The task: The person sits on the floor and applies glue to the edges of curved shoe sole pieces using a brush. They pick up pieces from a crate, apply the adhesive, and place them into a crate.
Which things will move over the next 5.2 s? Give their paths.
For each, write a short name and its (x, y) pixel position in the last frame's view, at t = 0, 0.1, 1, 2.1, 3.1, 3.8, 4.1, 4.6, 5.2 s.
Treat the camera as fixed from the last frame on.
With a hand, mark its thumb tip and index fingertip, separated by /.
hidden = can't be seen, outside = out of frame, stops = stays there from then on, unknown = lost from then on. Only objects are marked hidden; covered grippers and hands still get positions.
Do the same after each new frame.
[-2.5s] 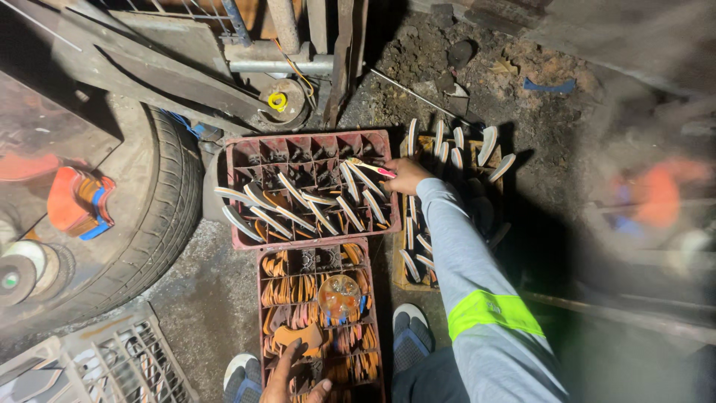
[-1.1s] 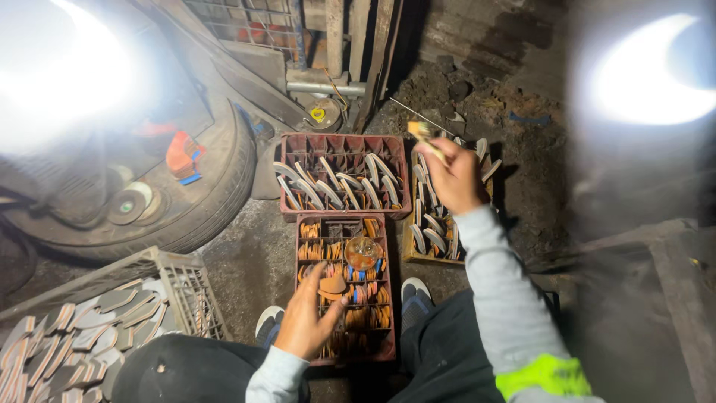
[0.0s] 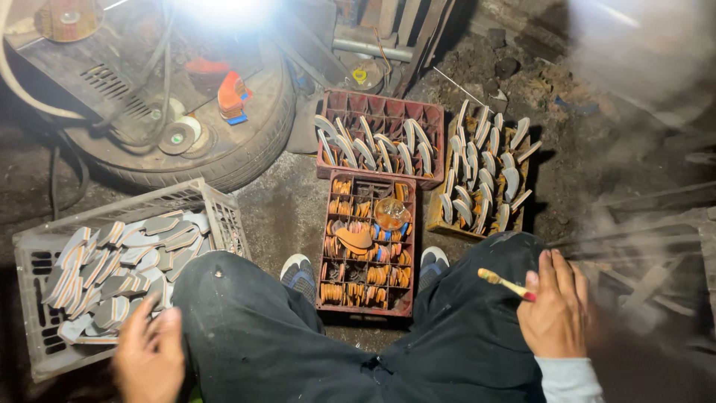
toothbrush with red and cream handle: (507, 284) (496, 303) (403, 219) (407, 215) (409, 233) (428, 204) (445, 175) (411, 192) (401, 195)
small orange curved sole piece: hidden hidden hidden (363, 205) (351, 186) (315, 178) (353, 197) (367, 198) (369, 198)
left hand: (174, 311)/(152, 294) (212, 302)/(168, 279) (354, 241)/(361, 232) (361, 217)/(360, 206) (351, 199)/(347, 189) (312, 182)/(313, 170) (340, 205)/(351, 188) (352, 210)/(365, 196) (356, 209)/(367, 194)
right hand: (529, 278)/(544, 256) (521, 293)/(540, 270) (425, 230)/(414, 220) (424, 216)/(422, 218) (427, 246)/(424, 240) (467, 213)/(450, 218) (467, 200)/(459, 192) (427, 208)/(421, 200) (415, 210)/(409, 204)

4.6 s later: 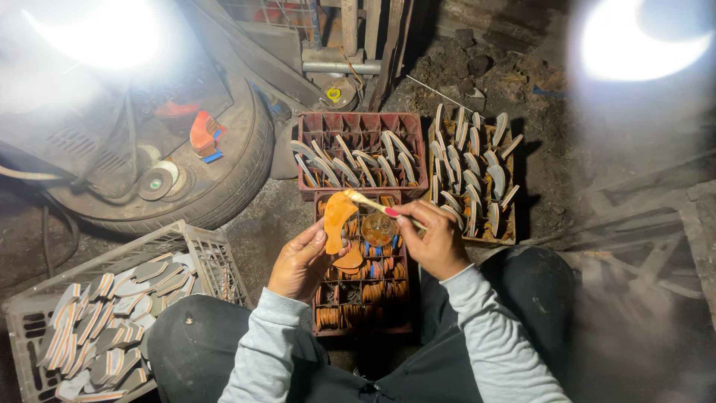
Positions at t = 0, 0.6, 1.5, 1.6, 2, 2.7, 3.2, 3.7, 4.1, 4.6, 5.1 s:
toothbrush with red and cream handle: (378, 207) (369, 212) (370, 206) (385, 197) (350, 224) (363, 207) (373, 201) (387, 204) (372, 209) (382, 209) (381, 213)
small orange curved sole piece: (336, 219) (337, 219) (326, 212) (328, 212) (331, 213) (331, 213) (329, 216) (366, 248) (334, 236) (337, 234) (340, 232)
left hand: (320, 234)/(334, 217) (323, 233)/(336, 215) (314, 228)/(324, 208) (313, 227)/(325, 208) (311, 224)/(328, 211) (316, 227)/(327, 209) (336, 235)/(325, 200) (356, 271)/(353, 219) (329, 258)/(321, 232) (333, 254)/(323, 225) (333, 252)/(324, 225)
right hand: (397, 222)/(389, 215) (385, 225)/(379, 220) (389, 219)/(383, 214) (399, 211)/(394, 205) (380, 232)/(372, 225) (379, 221)/(374, 216) (369, 231)/(364, 234) (390, 230)/(384, 237) (393, 223)/(389, 223) (397, 218)/(394, 213) (398, 223)/(395, 218)

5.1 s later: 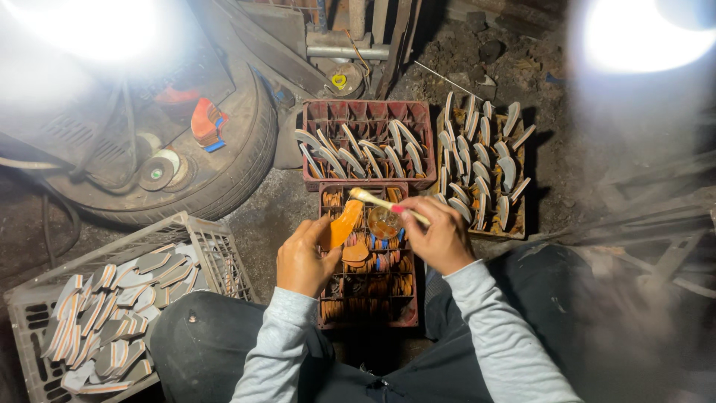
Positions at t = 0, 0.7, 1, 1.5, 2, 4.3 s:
toothbrush with red and cream handle: (386, 205) (386, 214) (376, 231) (391, 208) (410, 184) (303, 124)
small orange curved sole piece: (343, 225) (343, 227) (347, 225) (353, 228) (380, 238) hidden
left hand: (337, 246)/(328, 218) (341, 245)/(330, 217) (342, 247)/(333, 219) (345, 251)/(338, 221) (386, 268)/(381, 239) (333, 288)/(331, 260)
right hand: (404, 216)/(401, 210) (402, 218)/(398, 212) (396, 230)/(392, 226) (407, 215)/(403, 212) (397, 220)/(386, 214) (316, 137)/(314, 133)

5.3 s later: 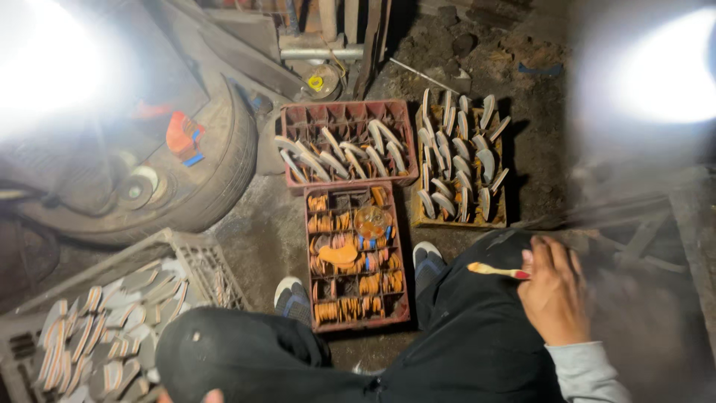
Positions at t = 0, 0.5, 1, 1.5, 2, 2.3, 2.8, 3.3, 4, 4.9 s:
toothbrush with red and cream handle: (499, 271) (488, 335) (500, 319) (513, 302) (393, 221) (388, 226) (389, 219) (402, 225) (401, 239) (387, 216)
white and grey curved sole piece: hidden hidden hidden hidden (149, 342) (97, 343) (195, 292) (300, 216) (301, 224) (340, 224)
left hand: (221, 367)/(178, 359) (158, 354)/(146, 344) (186, 322)/(174, 321) (174, 334)/(157, 335) (183, 338)/(174, 344) (121, 342)/(129, 334) (213, 347)/(212, 298) (291, 233)/(305, 218) (292, 239)/(304, 220) (324, 232)/(349, 231)
right hand: (529, 254)/(536, 239) (514, 314)/(530, 307) (567, 311)/(573, 309) (502, 285)/(513, 276) (411, 236)/(409, 228) (407, 238)/(401, 222) (409, 231)/(400, 221) (417, 231)/(417, 231) (422, 250)/(417, 245) (406, 225)/(401, 219)

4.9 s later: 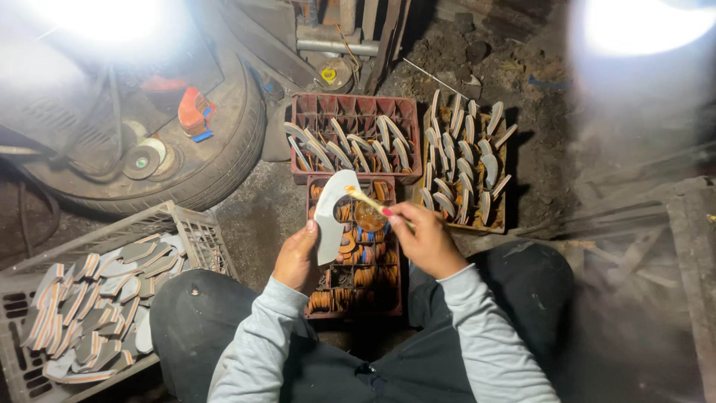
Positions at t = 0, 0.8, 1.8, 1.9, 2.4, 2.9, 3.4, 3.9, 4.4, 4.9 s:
toothbrush with red and cream handle: (375, 205) (382, 182) (372, 185) (350, 192) (372, 181) (364, 193) (369, 186) (355, 211) (362, 215) (366, 208)
white and grey curved sole piece: (327, 214) (331, 209) (321, 201) (325, 202) (320, 199) (331, 208) (327, 207) (328, 211) stops
left hand: (310, 220)/(335, 222) (318, 222)/(341, 221) (309, 216)/(332, 208) (310, 217)/(334, 208) (305, 214)/(329, 205) (311, 214)/(337, 213) (305, 213)/(333, 216) stops
right hand: (393, 215)/(389, 208) (394, 204)/(393, 198) (381, 208)/(380, 205) (369, 210)/(368, 206) (383, 201)/(381, 199) (379, 204)/(372, 195) (381, 205)/(373, 197) (369, 217)/(363, 211) (378, 218)/(372, 213) (382, 215)/(376, 208)

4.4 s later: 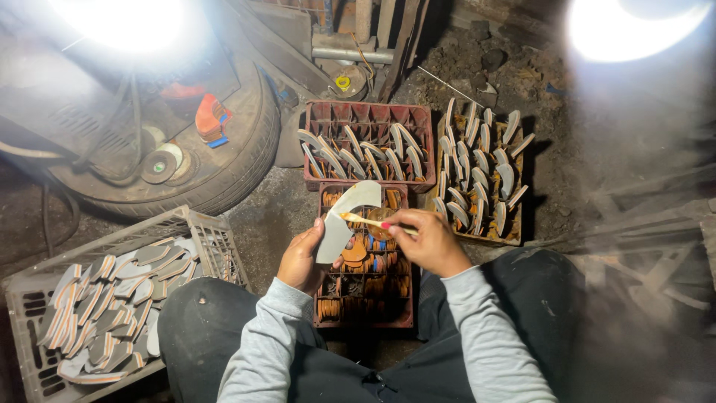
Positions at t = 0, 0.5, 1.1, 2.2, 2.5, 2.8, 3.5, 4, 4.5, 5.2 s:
toothbrush with red and cream handle: (374, 223) (378, 216) (387, 197) (370, 207) (384, 198) (382, 194) (396, 191) (408, 173) (388, 229) (394, 224)
white and grey curved sole piece: (338, 218) (342, 219) (345, 217) (333, 210) (331, 208) (335, 210) (338, 212) (306, 201) (323, 202) (324, 204)
left hand: (317, 219)/(343, 221) (320, 217)/(345, 224) (327, 222)/(350, 228) (314, 220)/(340, 216) (314, 219)/(340, 214) (317, 222)/(343, 216) (320, 224)/(347, 219) (295, 222)/(318, 205) (328, 235)/(321, 213) (308, 236)/(313, 221)
right hand: (390, 225)/(384, 221) (394, 223)/(388, 216) (400, 208)/(396, 204) (386, 219)/(382, 213) (397, 213)/(394, 206) (396, 206)/(392, 203) (408, 202)/(405, 198) (425, 201)/(422, 197) (407, 237)/(397, 222) (416, 224)/(411, 230)

